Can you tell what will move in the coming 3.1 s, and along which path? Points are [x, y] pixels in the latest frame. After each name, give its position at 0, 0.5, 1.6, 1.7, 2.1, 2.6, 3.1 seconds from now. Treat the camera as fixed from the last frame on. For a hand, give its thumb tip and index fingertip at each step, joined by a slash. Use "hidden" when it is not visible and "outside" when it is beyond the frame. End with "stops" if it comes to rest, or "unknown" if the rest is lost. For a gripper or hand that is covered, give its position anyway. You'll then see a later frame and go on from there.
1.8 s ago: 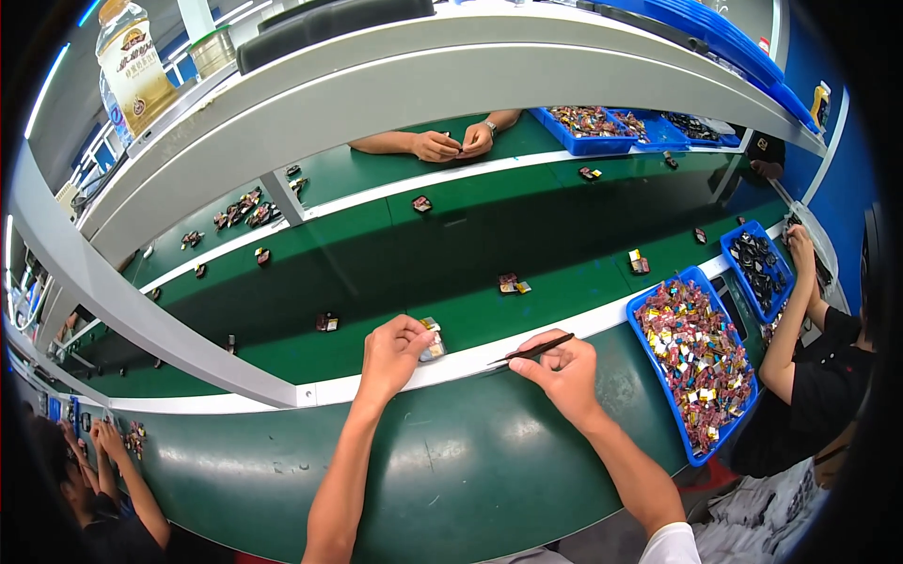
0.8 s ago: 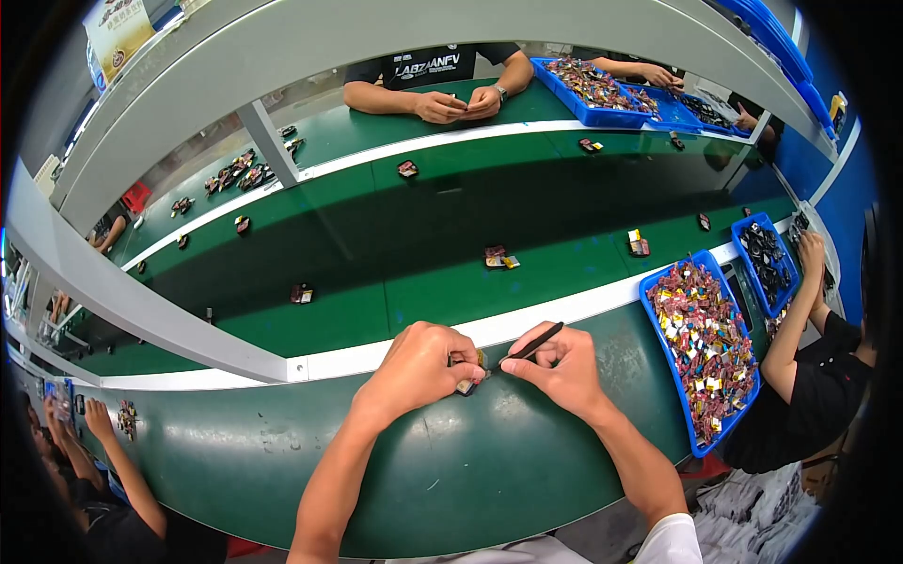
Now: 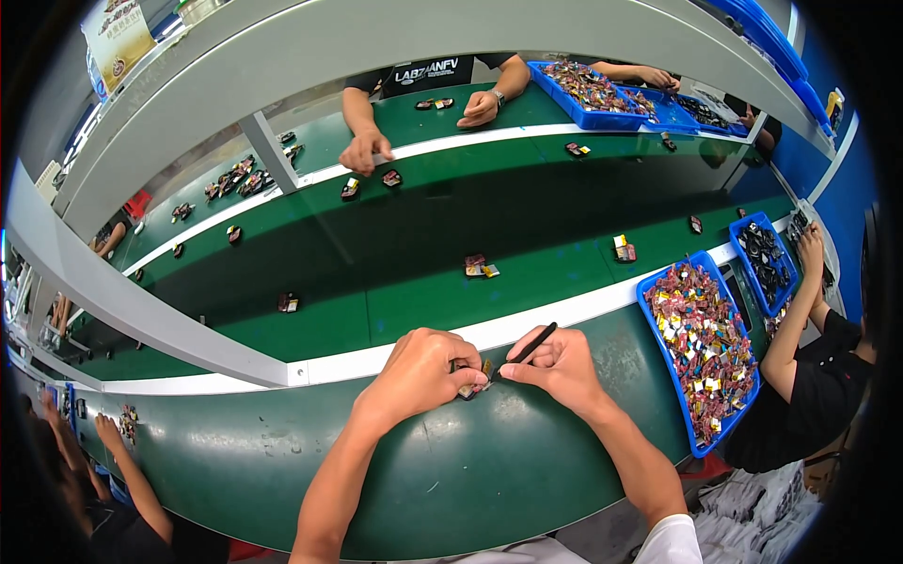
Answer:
black tweezers: [529, 348] [542, 335] [558, 335] [560, 336] [561, 339] [562, 347] [562, 348]
small black electronic module: [474, 379] [483, 367] [503, 339] [504, 340] [509, 341] [513, 340] [517, 340]
left hand: [480, 378]/[472, 375] [484, 355]/[483, 354] [484, 337]/[496, 320] [483, 335]/[497, 318] [486, 331]/[501, 320] [491, 331]/[505, 320] [496, 334]/[506, 320]
right hand: [506, 370]/[514, 360] [519, 353]/[526, 343] [529, 344]/[540, 335] [529, 345]/[540, 338] [532, 348]/[544, 340] stops

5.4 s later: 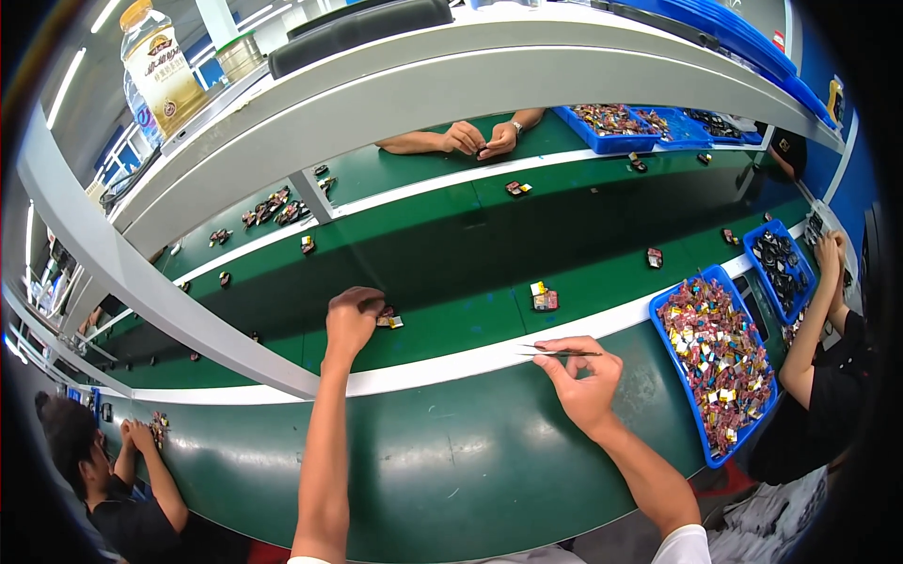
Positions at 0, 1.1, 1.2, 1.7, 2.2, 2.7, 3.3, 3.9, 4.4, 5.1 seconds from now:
black tweezers: [562, 352] [564, 355] [565, 354] [563, 353] [566, 351] [567, 351] [569, 359] [569, 359] [570, 357] [567, 374]
small black electronic module: [375, 306] [277, 328] stops
small black electronic module: [388, 319] [510, 360] [512, 359] [517, 358] [522, 358] [525, 361] [529, 358] [532, 357] stops
left hand: [363, 299]/[363, 295] [499, 352]/[500, 354] [502, 353]/[503, 354] [508, 354]/[506, 353] [511, 355]/[511, 352] [514, 355]/[518, 349] [514, 353]/[524, 347] [516, 355]/[526, 347] [519, 356]/[526, 347] [523, 358]/[529, 348]
right hand: [541, 357]/[549, 357] [537, 367]/[546, 358] [539, 365]/[547, 356] [540, 364]/[549, 355] [543, 365]/[550, 353] [545, 364]/[551, 355] [545, 367]/[553, 360] [546, 368]/[553, 360] [548, 367]/[556, 357] [545, 376]/[553, 374]

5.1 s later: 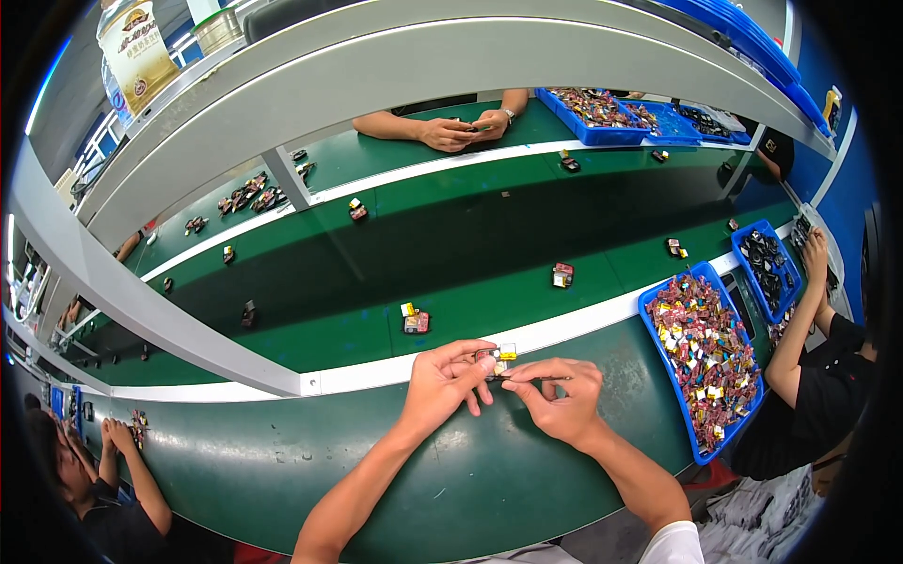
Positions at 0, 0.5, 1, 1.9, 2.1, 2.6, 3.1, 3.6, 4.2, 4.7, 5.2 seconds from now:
black tweezers: [536, 378] [530, 384] [545, 350] [541, 353] [539, 353] [542, 355] [547, 353] [552, 354] [549, 357] [557, 347] [557, 347]
small black electronic module: [498, 362] [492, 369] [338, 312] [315, 327] stops
small black electronic module: [415, 321] [415, 321] [415, 321] [415, 321] [371, 340] [368, 344] [455, 338] [516, 362] [514, 359] [522, 356] [524, 357]
left hand: [489, 359]/[496, 348] [491, 365]/[494, 355] [333, 303]/[329, 298] [356, 341]/[346, 344] [356, 328]/[350, 336] [349, 326]/[349, 328] [428, 319]/[434, 321] [496, 352]/[495, 354] [495, 351]/[496, 352] [501, 351]/[504, 348] [503, 351]/[507, 345]
right hand: [512, 379]/[520, 378] [510, 383]/[515, 383] [527, 354]/[535, 357] [522, 359]/[529, 353] [521, 360]/[528, 352] [522, 361]/[529, 355] [524, 365]/[532, 355] [527, 366]/[535, 356] [527, 364]/[536, 356] [534, 359]/[543, 350] [535, 360]/[543, 351]

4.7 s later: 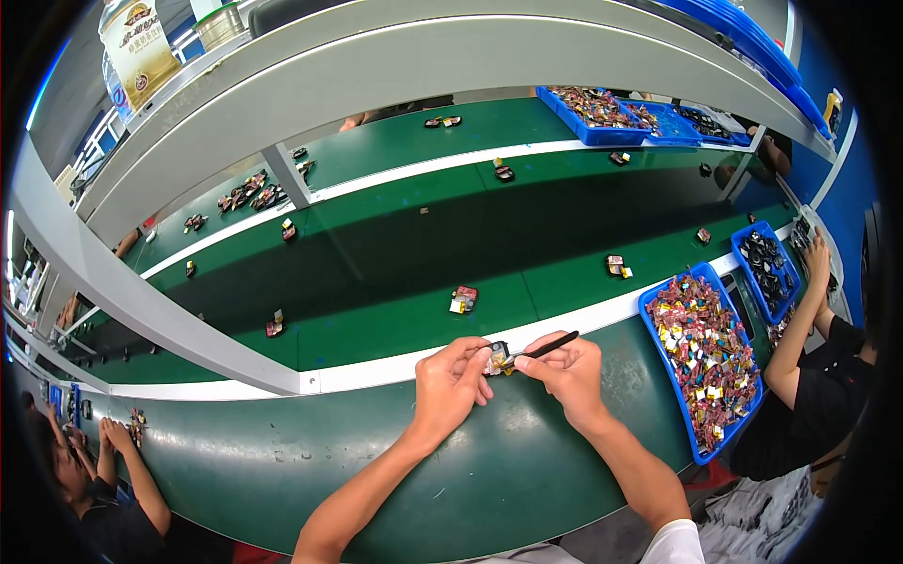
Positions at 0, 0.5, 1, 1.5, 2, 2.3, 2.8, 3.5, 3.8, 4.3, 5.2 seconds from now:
black tweezers: [545, 348] [545, 348] [552, 353] [552, 357] [553, 357] [555, 356] [558, 356] [554, 365] [558, 362] [560, 372] [572, 336]
small black electronic module: [498, 358] [502, 359] [505, 356] [508, 356] [514, 357] [517, 356] [517, 352] [525, 354] [530, 354] [533, 354] [438, 307]
left hand: [487, 352]/[490, 349] [489, 352]/[493, 345] [490, 349]/[500, 343] [492, 347]/[502, 341] [496, 351]/[503, 341] [500, 354]/[507, 341] [498, 351]/[504, 337] [503, 355]/[509, 339] [503, 358]/[511, 339] [506, 353]/[512, 339] [413, 302]/[395, 307]
right hand: [521, 361]/[530, 351] [522, 361]/[530, 352] [527, 362]/[535, 355] [526, 364]/[534, 357] [528, 365]/[536, 358] [530, 364]/[539, 357] [532, 364]/[541, 355] [528, 372]/[538, 366] [532, 371]/[541, 364] [532, 373]/[543, 373] [553, 343]/[562, 331]

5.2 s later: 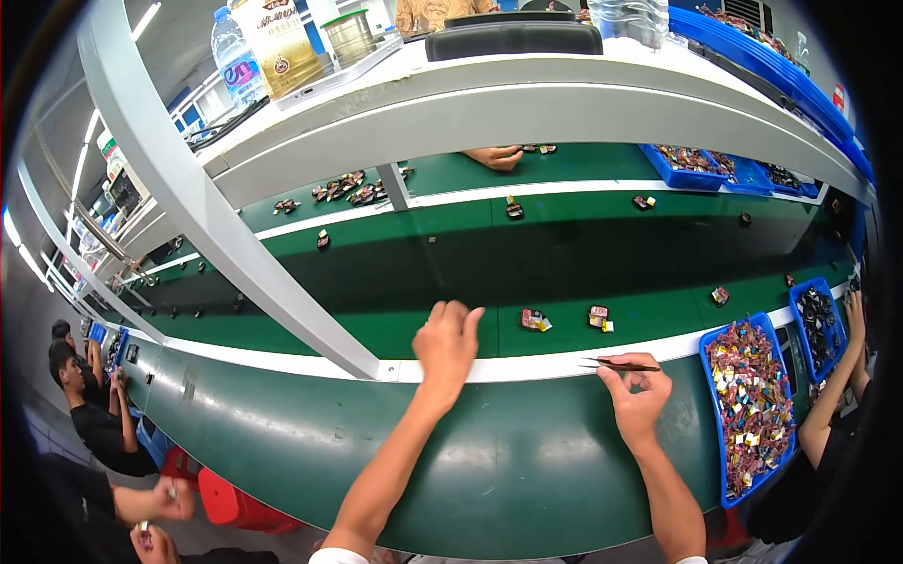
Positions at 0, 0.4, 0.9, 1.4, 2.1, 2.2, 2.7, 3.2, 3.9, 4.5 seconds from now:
black tweezers: [622, 367] [611, 367] [606, 369] [607, 372] stops
small black electronic module: [501, 314] [501, 314] [413, 311] [447, 304] [572, 355] [574, 355] [581, 357] [583, 359] [588, 356] [591, 357]
left hand: [479, 314]/[462, 317] [429, 325]/[418, 331] [399, 304]/[395, 315] [432, 300]/[431, 308] [550, 363]/[546, 363] [550, 363]/[546, 362] [556, 368]/[557, 363] [557, 368]/[558, 366] [560, 365]/[569, 360] [558, 369]/[568, 363]
right hand: [603, 371]/[613, 361] [594, 374]/[603, 365] [588, 375]/[597, 369] [587, 377]/[596, 371] [582, 382]/[591, 374] [578, 382]/[589, 373] [579, 381]/[587, 373] [582, 381]/[590, 373] [581, 381]/[590, 375] [579, 386]/[588, 380]

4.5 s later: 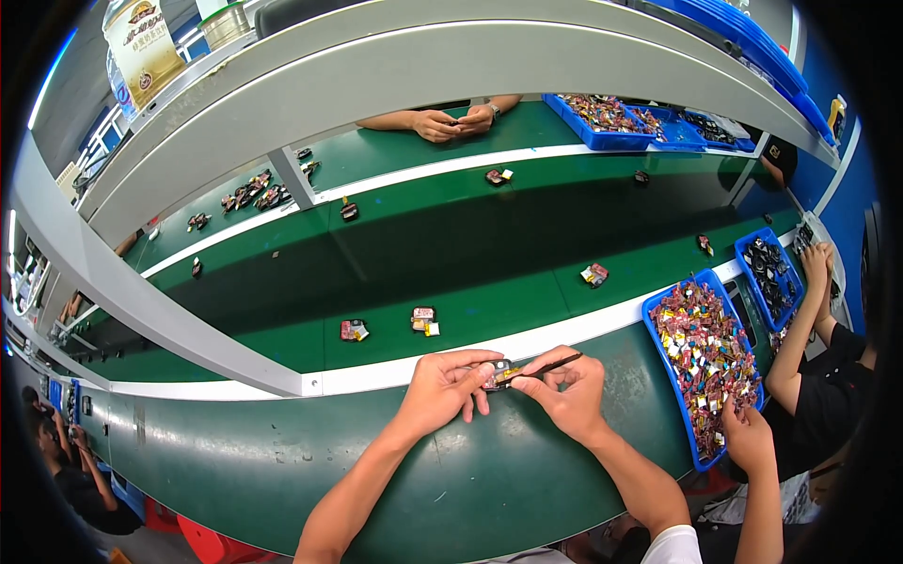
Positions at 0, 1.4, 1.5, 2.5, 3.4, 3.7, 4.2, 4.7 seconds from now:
black tweezers: [546, 368] [534, 390] [534, 390] [555, 350] [543, 352] [547, 348] stops
small black electronic module: [501, 374] [499, 372] [499, 372] [431, 300] stops
small black electronic module: [423, 320] [423, 320] [423, 320] hidden [366, 337] [471, 351] [497, 346] [495, 342]
left hand: [491, 367]/[503, 358] [491, 361]/[496, 357] [492, 362]/[496, 357] [418, 288]/[412, 284] [363, 323]/[361, 322] [460, 336]/[464, 334] [489, 342]/[491, 339] [488, 339]/[490, 336]
right hand: [518, 381]/[527, 374] [511, 388]/[519, 385] [511, 388]/[518, 386] [536, 351]/[543, 345] [523, 356]/[531, 349] [525, 359]/[536, 347] stops

